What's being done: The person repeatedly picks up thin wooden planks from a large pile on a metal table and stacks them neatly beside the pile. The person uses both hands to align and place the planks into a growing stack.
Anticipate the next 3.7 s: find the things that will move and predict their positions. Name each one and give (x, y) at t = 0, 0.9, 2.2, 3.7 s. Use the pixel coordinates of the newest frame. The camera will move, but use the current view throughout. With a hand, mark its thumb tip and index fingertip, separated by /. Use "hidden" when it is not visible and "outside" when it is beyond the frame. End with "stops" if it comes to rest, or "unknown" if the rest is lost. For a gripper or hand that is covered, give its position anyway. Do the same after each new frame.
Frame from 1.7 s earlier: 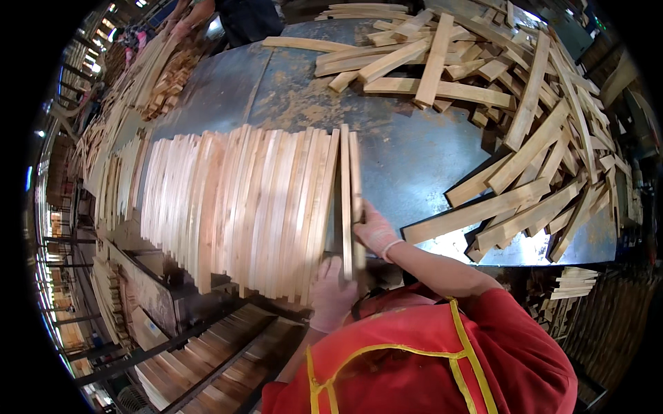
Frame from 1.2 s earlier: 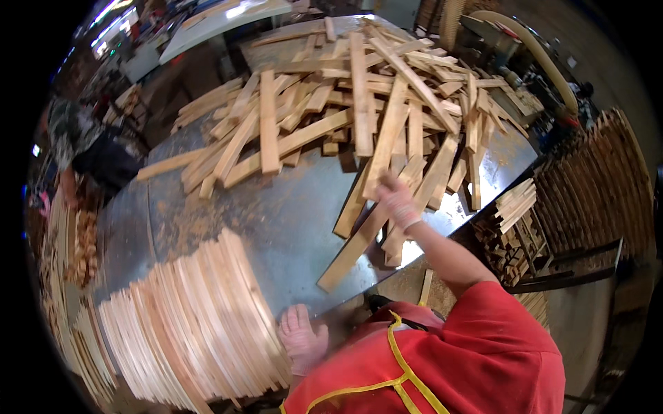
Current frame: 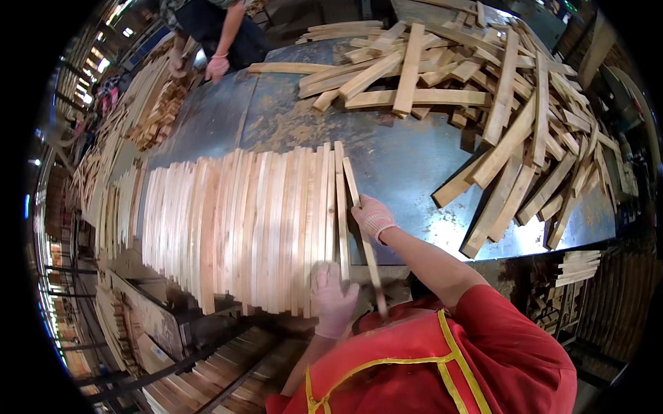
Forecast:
light wooden plank: (365, 236) (354, 210) hidden hidden
tan wooden plank: (506, 142) (481, 170) (366, 217) hidden
tan wooden plank: (492, 205) (517, 160) (539, 177) hidden
left hand: (355, 286)/(334, 264) (433, 247)/(423, 210) (370, 283)/(348, 256) (349, 294)/(321, 282)
right hand: (354, 208)/(358, 202) (444, 225)/(440, 222) (433, 202)/(439, 187) (413, 208)/(410, 202)

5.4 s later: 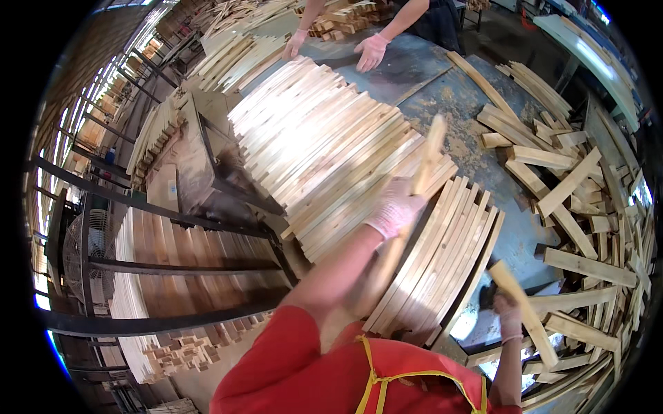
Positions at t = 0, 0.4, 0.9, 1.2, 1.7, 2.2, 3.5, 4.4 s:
knotty wooden plank: (406, 212) (351, 200) stops
bundle of wooden planks: (435, 259) (441, 262) (483, 234) (598, 212) (427, 270) (417, 264) stops
yellowish wooden plank: (524, 313) (462, 320) stops
brown-edged wooden plank: hidden hidden hidden hidden hidden hidden (458, 288) (425, 259)
left hand: (420, 203)/(415, 194) (421, 253)/(406, 232) (467, 241)/(447, 210) (509, 233)/(498, 158) (373, 248)/(387, 234) (350, 331)/(354, 325) (440, 294)/(443, 253) (374, 241)/(375, 209)
right hand: (495, 299)/(498, 288) (465, 273)/(476, 266) (479, 271)/(490, 257) (544, 266)/(567, 246) (440, 309)/(453, 288) (444, 294)/(459, 273) (437, 311)/(448, 305) (470, 215)/(483, 193)

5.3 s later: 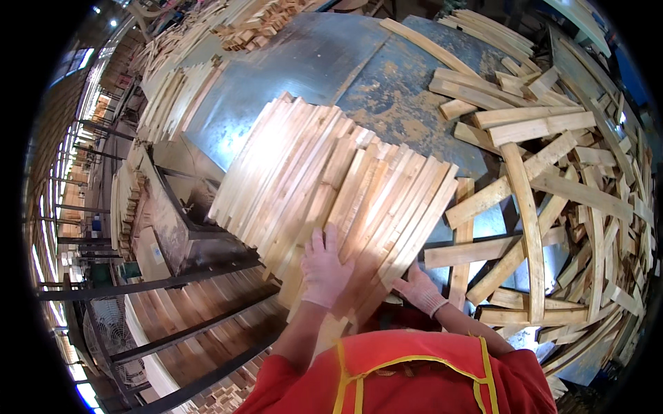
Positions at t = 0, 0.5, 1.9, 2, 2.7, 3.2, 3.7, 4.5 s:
bundle of wooden planks: (388, 223) (338, 178) (277, 164) stops
light wooden plank: hidden hidden (316, 177) (298, 168) hidden hidden hidden hidden
pair of wooden planks: hidden hidden hidden hidden (540, 322) (519, 312) (462, 280) (316, 165)
left hand: (350, 259)/(330, 226) (320, 242)/(300, 207) (305, 218)/(305, 203) (274, 196)/(271, 187) (266, 167)/(259, 144) (400, 243)/(418, 211) (379, 239)/(383, 199) (317, 208)/(310, 177)
right hand: (395, 283)/(412, 260) (362, 241)/(367, 243) (371, 236)/(369, 201) (380, 235)/(388, 199) (466, 296)/(486, 294) (547, 301)/(548, 327) (472, 267)/(493, 268) (469, 271)/(489, 260)

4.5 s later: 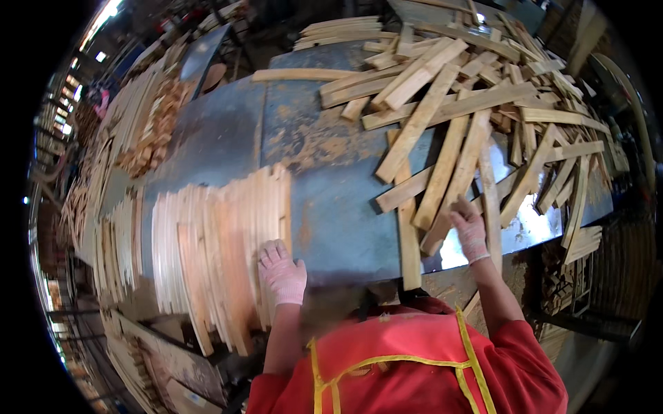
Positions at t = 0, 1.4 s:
left hand: (300, 261)/(277, 240) (236, 316)/(217, 302)
right hand: (450, 214)/(457, 195) (361, 219)/(363, 213)

